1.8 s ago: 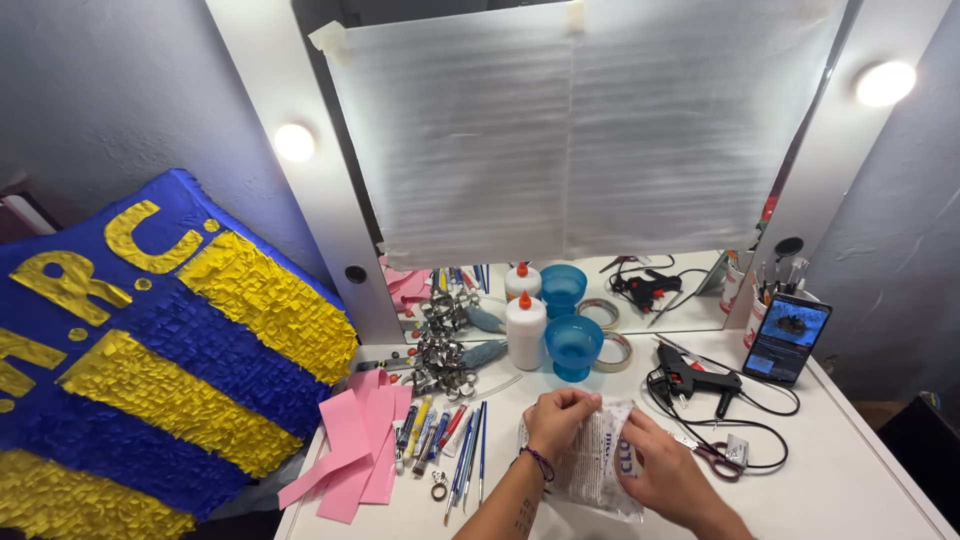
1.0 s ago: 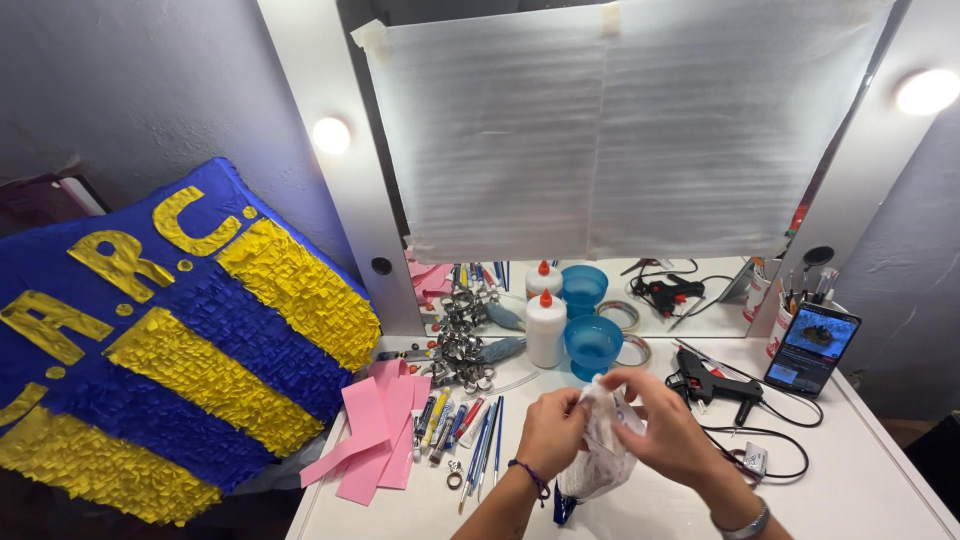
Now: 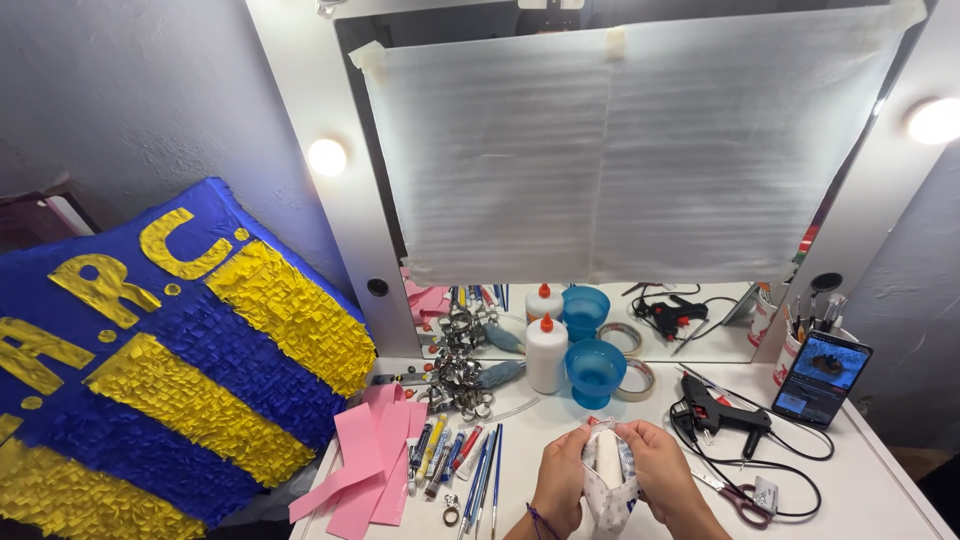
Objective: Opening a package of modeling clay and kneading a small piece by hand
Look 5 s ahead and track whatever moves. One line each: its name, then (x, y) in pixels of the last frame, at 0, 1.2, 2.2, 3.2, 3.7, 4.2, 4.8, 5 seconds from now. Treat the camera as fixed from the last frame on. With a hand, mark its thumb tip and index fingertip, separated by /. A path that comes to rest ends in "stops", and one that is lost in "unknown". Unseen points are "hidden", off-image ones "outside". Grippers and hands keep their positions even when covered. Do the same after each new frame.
white modeling clay in blue and white plastic package: (607, 480) (596, 490) (590, 457) (601, 461) (601, 465) (599, 459) (602, 467) (600, 468)
left hand: (589, 424)/(605, 432) outside/(595, 502) (585, 484)/(582, 485) (589, 489)/(602, 491) (601, 496)/(597, 494) (603, 493)/(598, 503) (590, 477)/(589, 481) (586, 495)/(585, 503)
right hand: (617, 423)/(612, 440) (604, 539)/(618, 502) (605, 494)/(628, 501) (616, 507)/(623, 505) (608, 508)/(621, 500) (618, 502)/(619, 500) (612, 488)/(619, 490) (600, 502)/(616, 508)

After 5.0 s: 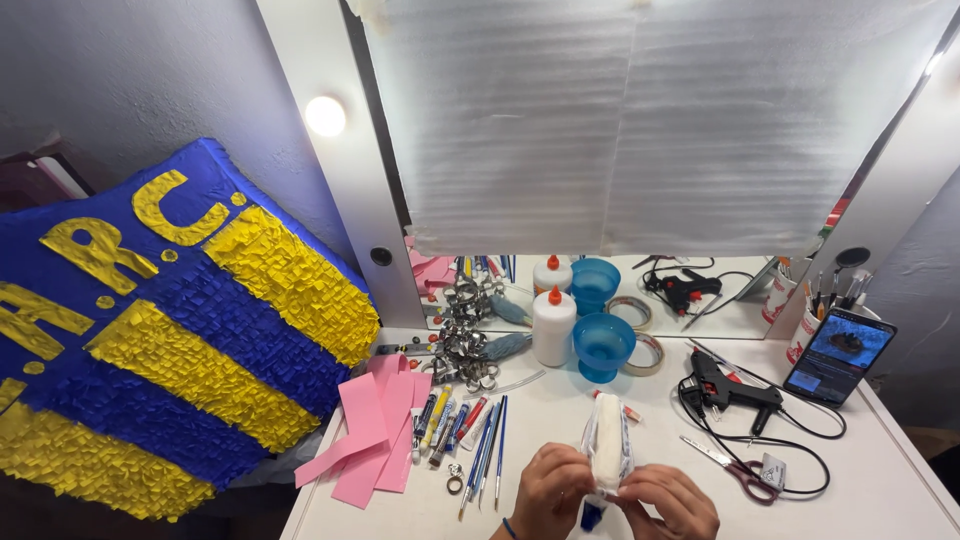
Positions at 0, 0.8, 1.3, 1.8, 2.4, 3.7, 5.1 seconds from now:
white modeling clay in blue and white plastic package: (606, 450) (608, 487) (597, 486) (598, 485) (598, 481) (617, 478) (626, 492)
left hand: (591, 477)/(590, 485) (570, 466)/(564, 468) (576, 454)/(563, 431) (581, 438)/(570, 438) (570, 448)/(568, 449) (598, 479)/(582, 457) (568, 442)/(584, 474)
right hand: (605, 485)/(622, 491) (635, 488)/(644, 439) (608, 477)/(611, 454) (576, 507)/(596, 449) (561, 504)/(578, 455) (653, 449)/(662, 450) (694, 452)/(667, 473)

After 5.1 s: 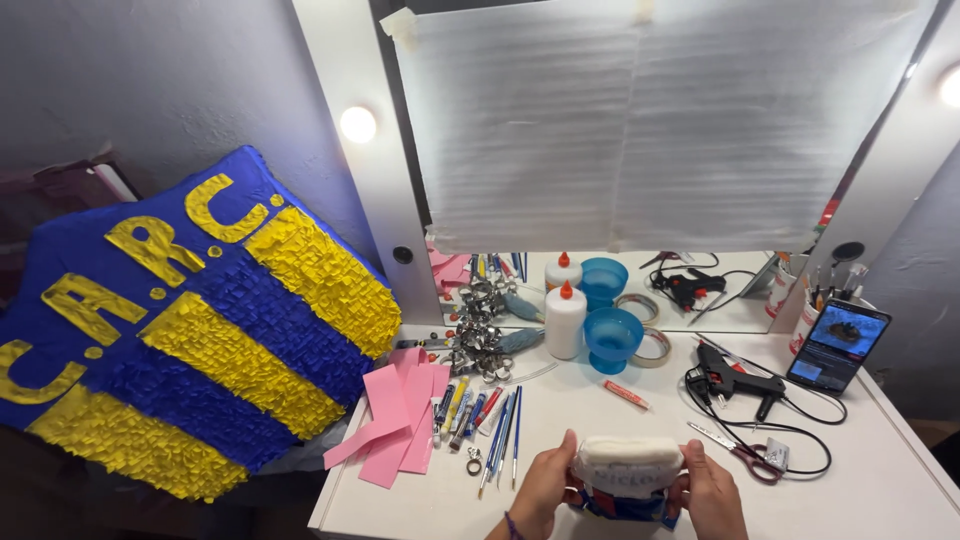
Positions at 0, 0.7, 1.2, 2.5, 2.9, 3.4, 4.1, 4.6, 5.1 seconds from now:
white modeling clay in blue and white plastic package: (627, 477) (621, 491) (623, 493) (603, 506) (553, 494) stops
small orange-red paint tube: (626, 395) (626, 395) (626, 395) (560, 400) (459, 427) stops
thin metal sculpting tool: (502, 447) (502, 447) (502, 447) (502, 447) (502, 447) (502, 447) (502, 447) (502, 469) (504, 479)
thin blue paintbrush: (518, 434) (518, 434) (518, 434) (518, 434) (518, 434) (518, 434) (509, 462) (513, 446) (543, 445)
blue paintbrush with tan bristles: (492, 449) (492, 449) (492, 449) (492, 449) (492, 449) (492, 449) (492, 449) (492, 449) (478, 464)
left hand: (571, 432)/(587, 464) (586, 451)/(566, 467) (577, 450)/(559, 478) (614, 486)/(591, 449) (515, 507)/(508, 497) (492, 505)/(468, 491) (480, 519)/(463, 495) stops
right hand: (693, 441)/(667, 462) (633, 452)/(657, 484) (653, 493)/(657, 501) (573, 401)/(580, 411) (469, 411)/(461, 416) (530, 428)/(519, 419) (510, 441)/(499, 439) (493, 452)/(497, 452) (494, 459)/(499, 460)

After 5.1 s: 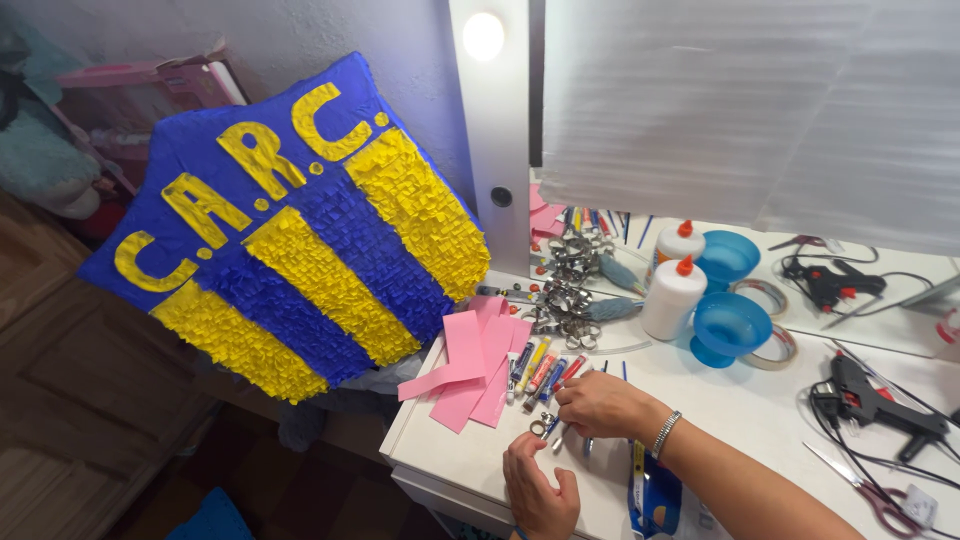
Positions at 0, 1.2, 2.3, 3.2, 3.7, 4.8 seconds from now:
white modeling clay in blue and white plastic package: (663, 498) (748, 491) (732, 477) (726, 479) (722, 476) (729, 485)
thin metal sculpting tool: (588, 444) (835, 521) (768, 450) (759, 457) hidden (762, 499)
left hand: (553, 474)/(542, 446) outside/(734, 439) outside/(720, 435) (745, 539)/(718, 439) (751, 539)/(718, 438) (754, 535)/(722, 435)
right hand: (572, 418)/(579, 420) (840, 538)/(831, 526) (775, 445)/(765, 453) (782, 465)/(762, 468) (764, 468)/(753, 471) (774, 515)/(768, 517)

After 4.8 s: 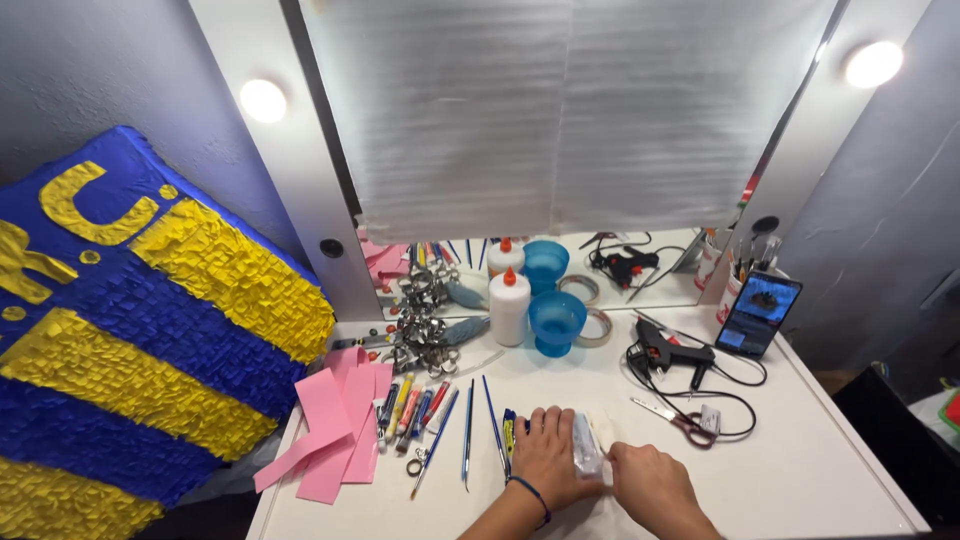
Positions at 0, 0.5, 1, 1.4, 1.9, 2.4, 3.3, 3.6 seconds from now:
white modeling clay in blue and white plastic package: (573, 447) (586, 443) (575, 426) (571, 427) (541, 432) (541, 432) (569, 449) (572, 451)
thin metal sculpting tool: (603, 449) (641, 478) (673, 503) (683, 459) (652, 452) (645, 453) (701, 469) (720, 477)
left hand: (606, 482)/(567, 406) (615, 491)/(575, 405) (605, 468)/(559, 395) (596, 469)/(556, 388) (633, 432)/(624, 415) (619, 424)/(625, 431) (610, 437)/(599, 421) (616, 437)/(571, 378)

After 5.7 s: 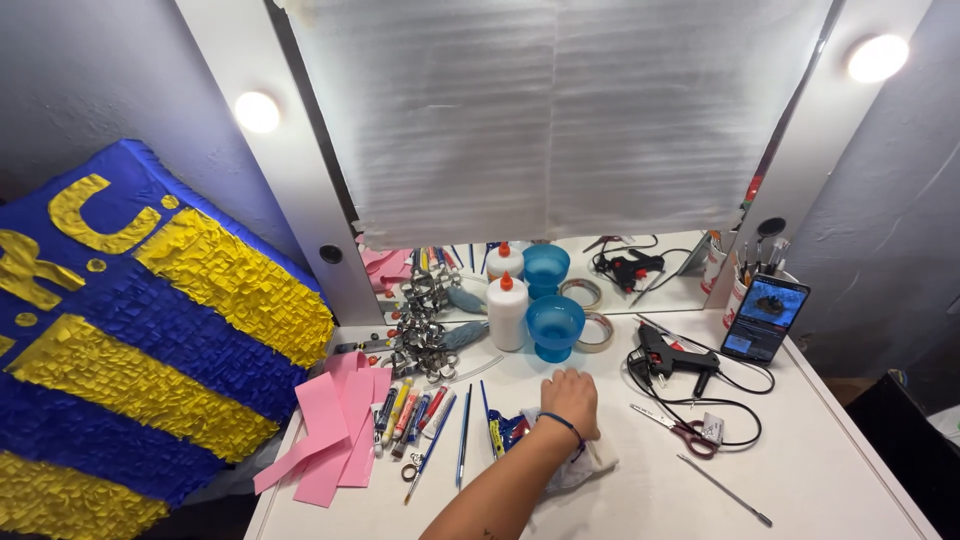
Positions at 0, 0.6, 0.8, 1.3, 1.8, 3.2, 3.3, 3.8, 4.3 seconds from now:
left hand: (597, 430)/(581, 387) (574, 415)/(553, 388) (587, 444)/(555, 398) (594, 444)/(570, 420) (604, 451)/(564, 417) (592, 461)/(569, 415) (588, 458)/(572, 414) (591, 413)/(567, 407) (583, 391)/(561, 401)
right hand: (940, 533)/outside (583, 400)/(592, 384) (577, 404)/(582, 388) (578, 397)/(584, 411) (620, 398)/(626, 385) (580, 389)/(592, 420) (585, 387)/(583, 419) (596, 395)/(596, 418) (608, 413)/(604, 404)

